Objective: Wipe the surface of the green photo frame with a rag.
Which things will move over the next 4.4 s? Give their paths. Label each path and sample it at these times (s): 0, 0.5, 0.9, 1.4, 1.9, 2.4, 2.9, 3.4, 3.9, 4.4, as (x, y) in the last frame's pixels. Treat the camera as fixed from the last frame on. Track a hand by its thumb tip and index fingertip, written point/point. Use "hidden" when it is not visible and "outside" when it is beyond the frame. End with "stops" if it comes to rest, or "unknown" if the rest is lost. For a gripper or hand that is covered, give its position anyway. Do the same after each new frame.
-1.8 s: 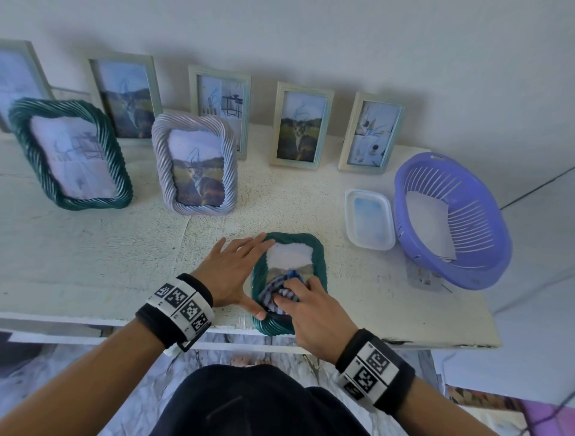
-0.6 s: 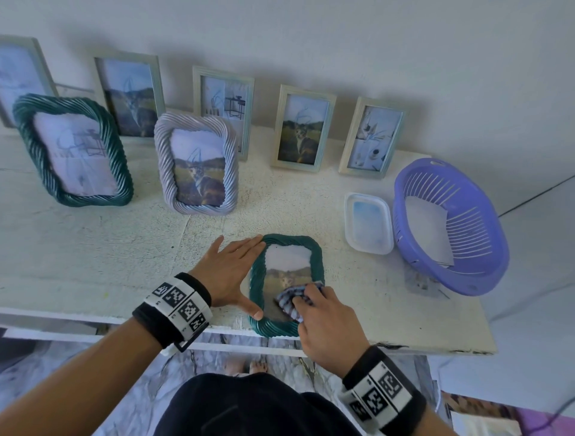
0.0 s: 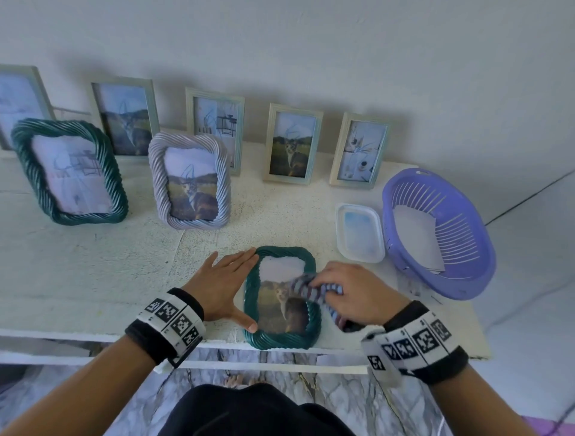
green rope-edged photo frame with cat picture: (282, 297) (283, 298) (283, 298) (285, 295) (286, 273) (276, 256) (275, 256) (295, 250) (294, 199) (293, 201)
striped rag: (319, 295) (356, 224) (357, 226) (360, 232) stops
left hand: (260, 330)/(258, 252) (261, 330)/(257, 251) (260, 329)/(258, 253) (286, 308)/(262, 265) (302, 273)/(272, 236) (293, 244)/(269, 210) (300, 266)/(255, 206) (253, 197)/(279, 208) (265, 149)/(269, 173) (266, 171)/(272, 184)
right hand: (322, 292)/(308, 286) (339, 236)/(356, 220) (324, 239)/(340, 219) (315, 282)/(312, 280) (314, 260)/(296, 255) (291, 267)/(295, 242) (316, 233)/(292, 240) (339, 220)/(310, 217) (331, 188)/(321, 187) (329, 193)/(323, 189)

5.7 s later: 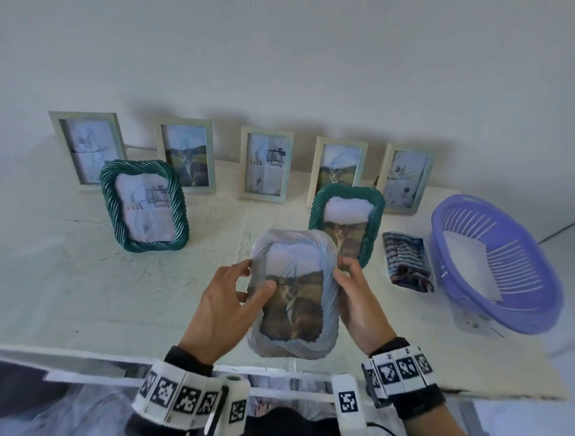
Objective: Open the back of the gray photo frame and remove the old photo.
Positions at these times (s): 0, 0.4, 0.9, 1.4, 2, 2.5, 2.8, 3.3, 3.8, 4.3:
gray rope-edged photo frame: (294, 293) (313, 310) (329, 318) (311, 322) (311, 328) stops
old cat photo: (294, 293) (309, 303) (321, 308) hidden hidden hidden hidden hidden hidden hidden
left hand: (273, 283)/(256, 257) (339, 321)/(272, 262) (356, 351)/(306, 260) (277, 309)/(271, 303) (274, 317)/(271, 316) (274, 316)/(270, 315) (280, 285)/(272, 289) (287, 283)/(277, 284) (301, 324)/(277, 283) (305, 347)/(277, 287)
right hand: (331, 270)/(327, 270) (342, 291)/(332, 295) (340, 276)/(322, 275) (354, 306)/(347, 303) (340, 306)/(333, 285) (343, 312)/(338, 295) (322, 330)/(321, 301) (320, 334)/(321, 305) (329, 333)/(327, 314) (351, 365)/(334, 376)

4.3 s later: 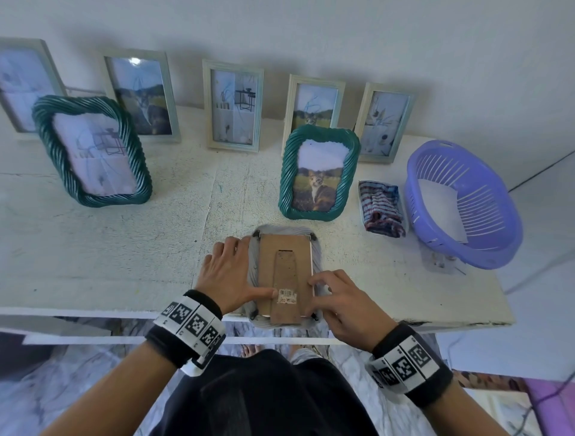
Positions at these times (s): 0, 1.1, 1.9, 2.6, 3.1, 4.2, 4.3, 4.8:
brown frame backing board with stand: (285, 277) (285, 277) (285, 275) (285, 274) (298, 268) (365, 264) (356, 270) (347, 272)
left hand: (280, 292)/(251, 238) (265, 310)/(249, 243) (254, 306)/(257, 265) stops
right hand: (324, 306)/(308, 317) (311, 304)/(291, 291) (264, 299)/(288, 269) (275, 280)/(290, 271) (304, 276)/(307, 266) (384, 269)/(374, 260) (366, 274)/(361, 263) (331, 287)/(335, 279)

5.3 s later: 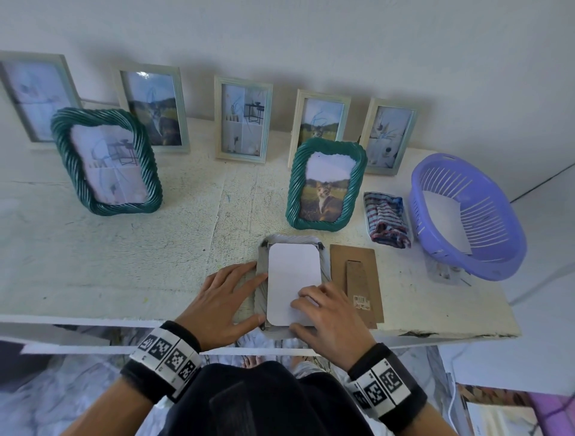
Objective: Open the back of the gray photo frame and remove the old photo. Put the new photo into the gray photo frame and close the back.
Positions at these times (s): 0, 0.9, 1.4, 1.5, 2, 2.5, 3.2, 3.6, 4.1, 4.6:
old cat photo: (293, 283) (297, 268) (355, 254) (376, 256) (461, 301) (472, 297) (445, 275) stops
new photo with white back: (446, 222) (446, 222) (446, 222) (446, 222) (446, 222) (446, 222) (446, 222) (446, 222) (443, 229) (496, 186)
purple plastic basket: (467, 217) (467, 217) (467, 217) (467, 217) (467, 217) (471, 216) (478, 223) (477, 224) stops
left hand: (264, 316)/(266, 272) (270, 314)/(267, 271) (272, 315)/(268, 273) (271, 314)/(268, 270) (379, 256)/(377, 232) (434, 238)/(433, 228) (441, 253)/(433, 244) (445, 252)/(432, 235) (440, 252)/(435, 231) (432, 198)/(431, 185)
right hand: (293, 325)/(297, 312) (311, 307)/(302, 292) (382, 275)/(384, 253) (400, 277)/(413, 246) (482, 336)/(472, 313) (473, 337)/(472, 317) (503, 300)/(501, 304) (483, 194)/(481, 194) (432, 209)/(435, 190) (516, 154)/(505, 143)

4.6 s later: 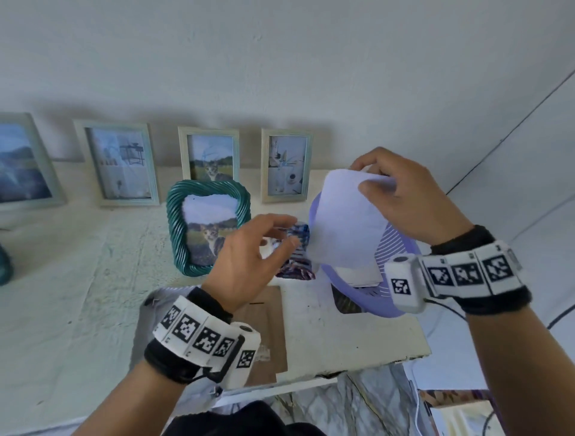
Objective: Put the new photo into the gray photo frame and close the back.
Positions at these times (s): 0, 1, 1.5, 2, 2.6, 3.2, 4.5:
gray rope-edged photo frame: (162, 333) (162, 333) (162, 333) (162, 333) (162, 333) (162, 333) (172, 349)
brown frame backing board with stand: (259, 333) (259, 333) (259, 333) (259, 333) (259, 333) (254, 331) (180, 347)
new photo with white back: (349, 220) (182, 338) (179, 342) (180, 347) (182, 345) (182, 346) hidden
left hand: (295, 238)/(296, 223) (150, 339)/(148, 333) (147, 341)/(145, 332) (150, 343)/(148, 317) (151, 342)/(150, 312) (142, 344)/(145, 320) (145, 345)/(154, 321)
right hand: (367, 184)/(354, 175) (211, 332)/(220, 324) (204, 332)/(211, 327) (204, 334)/(211, 325) (206, 332)/(211, 320) (242, 326)/(273, 315) (162, 346)/(200, 321)

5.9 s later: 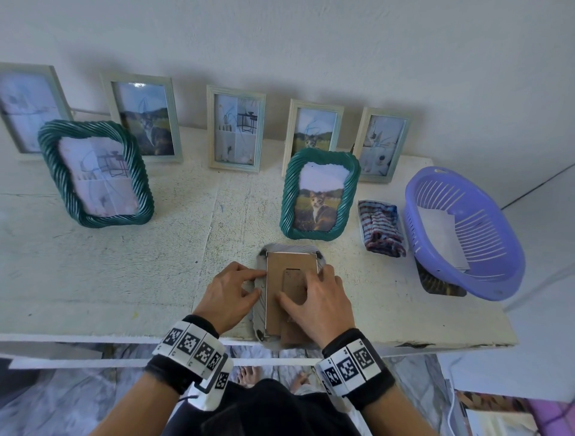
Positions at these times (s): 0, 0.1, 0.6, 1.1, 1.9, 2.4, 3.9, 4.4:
left hand: (260, 288)/(265, 269) (261, 286)/(264, 269) (290, 325)/(298, 315) (288, 324)/(297, 314) (287, 322)/(296, 314) (287, 323)/(297, 315) (286, 322)/(297, 314) (283, 322)/(296, 308)
right hand: (278, 291)/(303, 275) (283, 288)/(306, 280) (327, 342)/(329, 342) (321, 344)/(329, 341) (321, 334)/(331, 334) (322, 333)/(329, 335) (323, 338)/(325, 340) (314, 338)/(319, 330)

